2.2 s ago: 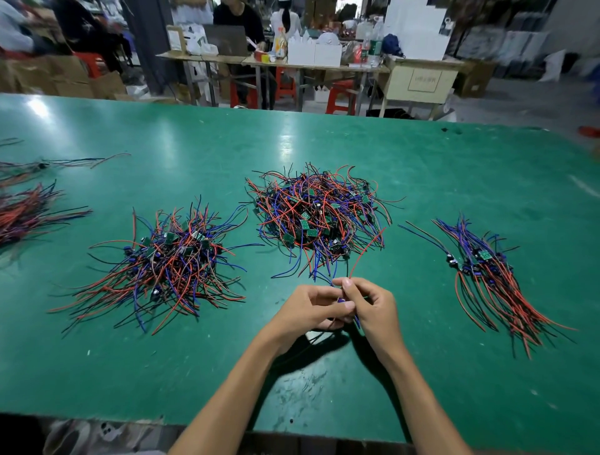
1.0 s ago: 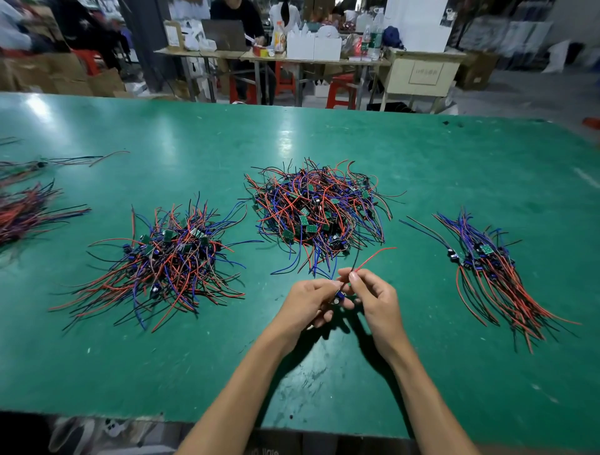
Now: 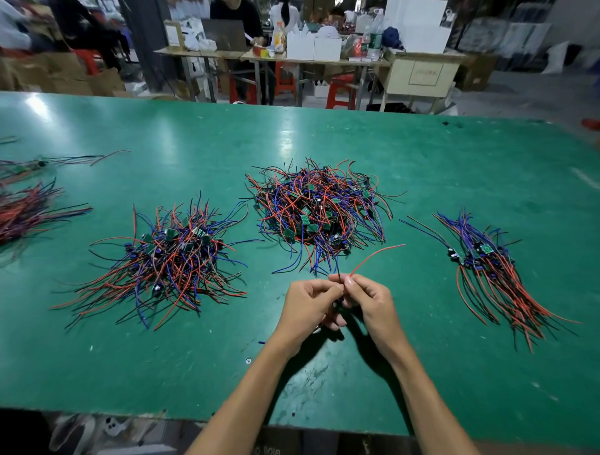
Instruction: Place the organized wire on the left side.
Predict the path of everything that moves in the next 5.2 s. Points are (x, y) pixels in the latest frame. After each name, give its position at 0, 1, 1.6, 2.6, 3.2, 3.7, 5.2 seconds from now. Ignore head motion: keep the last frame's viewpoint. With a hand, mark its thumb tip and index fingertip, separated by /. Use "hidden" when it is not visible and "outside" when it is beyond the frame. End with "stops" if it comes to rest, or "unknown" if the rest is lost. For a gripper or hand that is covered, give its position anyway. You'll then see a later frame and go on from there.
multicolored wire with small circuit board: (337, 300) (335, 313) (333, 318) (343, 276) (468, 222) hidden hidden
multicolored wire with small circuit board: hidden hidden hidden hidden hidden (333, 255) (316, 250)
left hand: (343, 290)/(349, 296) (347, 298)/(350, 310) (346, 306)/(349, 319) (317, 290)/(318, 292) (282, 273)/(287, 270) (288, 279)/(293, 276) (290, 262)/(313, 264)
right hand: (345, 278)/(330, 280) (345, 282)/(335, 291) (360, 273)/(346, 278) (369, 260)/(361, 262) (491, 248)/(477, 235) (337, 288)/(341, 289) (320, 258)/(310, 262)

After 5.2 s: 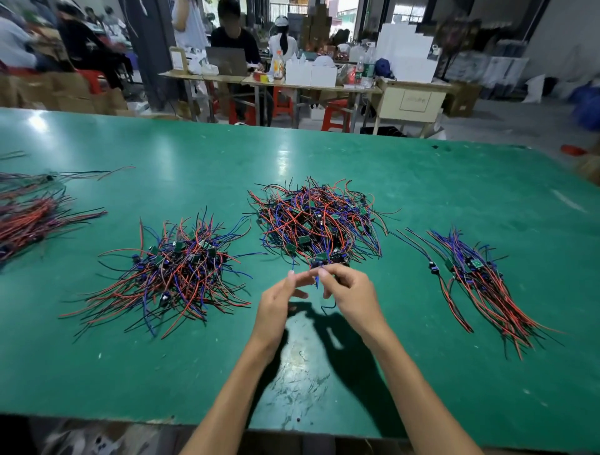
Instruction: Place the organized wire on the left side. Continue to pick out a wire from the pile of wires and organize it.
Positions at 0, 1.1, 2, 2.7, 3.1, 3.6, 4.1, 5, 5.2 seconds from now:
multicolored wire with small circuit board: (319, 262) (192, 240) hidden hidden hidden hidden hidden hidden hidden
multicolored wire with small circuit board: hidden hidden (325, 291) (311, 288) (332, 287) (351, 289) (344, 284) (346, 299) (345, 303)
left hand: (294, 273)/(315, 275) (202, 226)/(200, 249) (327, 297)/(321, 288) (306, 305)/(309, 273) (314, 293)/(318, 283) (279, 280)/(266, 268) (346, 285)/(351, 279) (345, 296)/(347, 314) (349, 302)/(351, 316)
right hand: (322, 270)/(313, 274) (315, 267)/(330, 252) (333, 298)/(326, 284) (313, 314)/(307, 301) (342, 289)/(338, 285) (357, 281)/(365, 272) (348, 281)/(356, 265) (356, 275)/(340, 276) (370, 268)/(356, 265)

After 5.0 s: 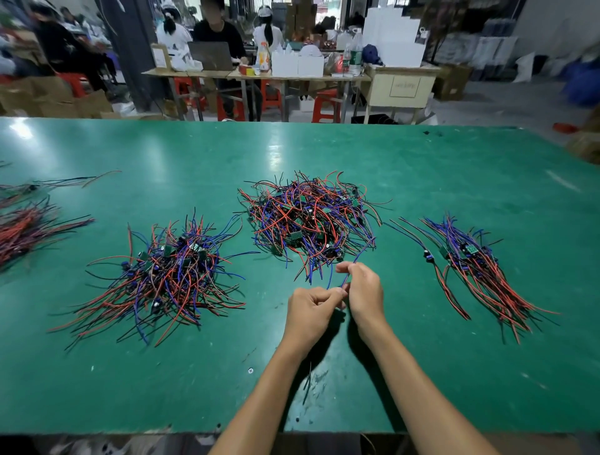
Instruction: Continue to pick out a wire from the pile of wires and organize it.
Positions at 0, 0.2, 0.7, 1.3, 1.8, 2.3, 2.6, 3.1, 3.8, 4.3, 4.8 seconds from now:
multicolored wire with small circuit board: (341, 294) (341, 298) (324, 289) (324, 274) (340, 280) (348, 293) (333, 308) (331, 312) (335, 329) (327, 305) (351, 285)
left hand: (340, 290)/(343, 309) (344, 296)/(347, 311) (329, 274)/(339, 275) (317, 266)/(321, 274) (333, 283)/(333, 293) (328, 282)/(342, 290) (333, 301)/(338, 295) (334, 301)/(342, 307) (348, 321)/(343, 328) (330, 292)/(339, 303) (335, 308)/(335, 298)
right hand: (350, 269)/(334, 270) (365, 261)/(350, 259) (356, 271)/(347, 271) (340, 274)/(336, 282) (353, 270)/(349, 284) (349, 275)/(347, 295) (331, 288)/(332, 299) (338, 288)/(327, 292) (373, 273)/(365, 271) (335, 285)/(331, 292) (366, 271)/(361, 272)

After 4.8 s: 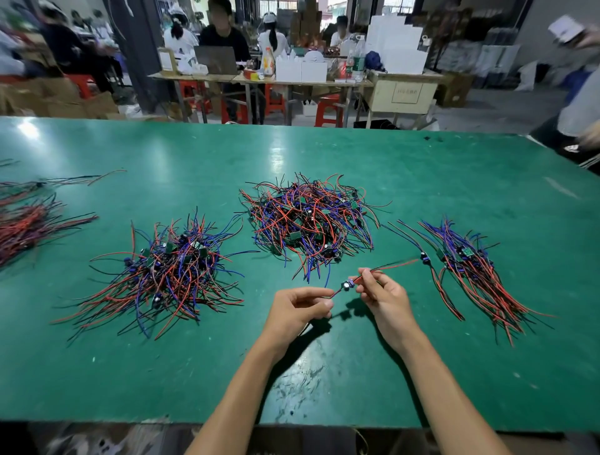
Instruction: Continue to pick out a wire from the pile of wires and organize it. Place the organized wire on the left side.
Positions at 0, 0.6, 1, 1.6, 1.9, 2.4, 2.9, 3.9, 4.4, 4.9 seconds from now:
multicolored wire with small circuit board: (348, 284) (344, 290) (336, 282) (456, 258) hidden hidden hidden hidden hidden hidden
left hand: (331, 306)/(332, 297) (318, 291)/(318, 302) (315, 292)/(317, 295) (296, 296)/(294, 282) (290, 293)/(293, 283) (288, 292)/(296, 286) (323, 292)/(322, 276) (296, 282)/(307, 278) (303, 275)/(308, 290) (286, 270)/(297, 302)
right hand: (363, 271)/(358, 272) (361, 268)/(360, 278) (357, 271)/(356, 279) (434, 259)/(431, 258) (345, 254)/(348, 262) (340, 287)/(349, 293) (334, 295)/(337, 296) (322, 285)/(328, 291) (311, 288)/(317, 294) (322, 249)/(334, 265)

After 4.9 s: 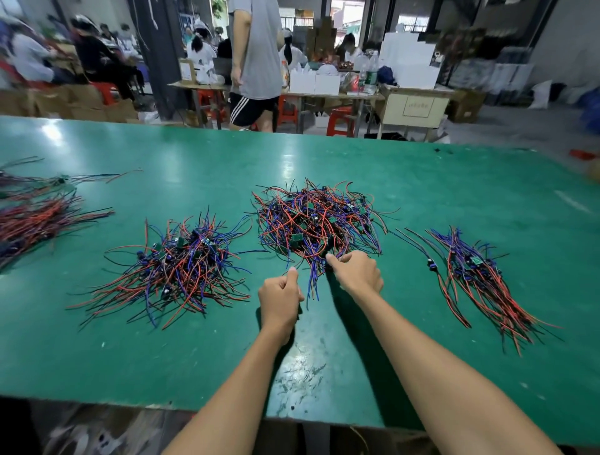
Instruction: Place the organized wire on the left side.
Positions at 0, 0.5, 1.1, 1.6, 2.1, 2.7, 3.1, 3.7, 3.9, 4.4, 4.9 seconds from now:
multicolored wire with small circuit board: (331, 257) (330, 268) (327, 289) (214, 239) hidden hidden hidden hidden hidden hidden hidden
multicolored wire with small circuit board: hidden hidden (332, 272) (332, 272) (329, 270) (329, 294) (335, 288) (244, 232) hidden hidden hidden
left hand: (293, 268)/(303, 299) (310, 265)/(319, 286) (323, 282)/(326, 286) (208, 232)/(215, 239) (304, 269)/(315, 276) (307, 286)/(308, 278) (331, 295)/(328, 282) (242, 239)/(243, 233) (221, 244)/(184, 244) (295, 271)/(301, 288) (314, 281)/(317, 291)
right hand: (329, 250)/(341, 267) (331, 261)/(326, 270) (336, 280)/(330, 285) (331, 273)/(344, 269) (328, 272)/(334, 279) (333, 283)/(337, 265) (342, 282)/(344, 270) (322, 290)/(328, 275) (323, 290)/(325, 283) (314, 291)/(317, 298) (332, 280)/(324, 289)

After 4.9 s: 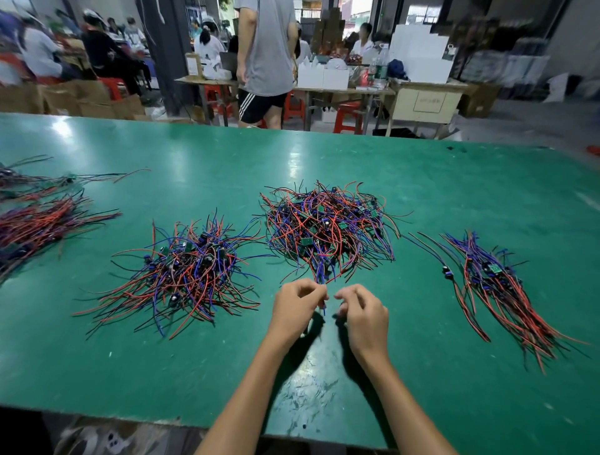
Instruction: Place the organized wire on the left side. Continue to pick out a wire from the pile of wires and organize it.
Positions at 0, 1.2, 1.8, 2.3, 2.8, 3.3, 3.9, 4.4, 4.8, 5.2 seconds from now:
multicolored wire with small circuit board: (321, 274) (332, 307) (338, 296) (359, 297) (337, 302) (340, 315) (335, 319) (330, 328) (317, 297) (319, 290)
left hand: (325, 290)/(328, 301) (332, 297)/(333, 302) (322, 297)/(316, 295) (328, 303)/(329, 294) (346, 306)/(347, 309) (340, 310)/(344, 316) (337, 315)/(337, 324) (339, 322)/(334, 330) (321, 285)/(326, 288) (313, 279)/(313, 282)
right hand: (344, 290)/(335, 299) (336, 308)/(334, 310) (348, 298)/(349, 288) (366, 297)/(374, 283) (348, 297)/(349, 289) (346, 298)/(331, 298) (341, 302)/(329, 307) (364, 281)/(356, 277) (349, 288)/(345, 288) (321, 294)/(322, 294)

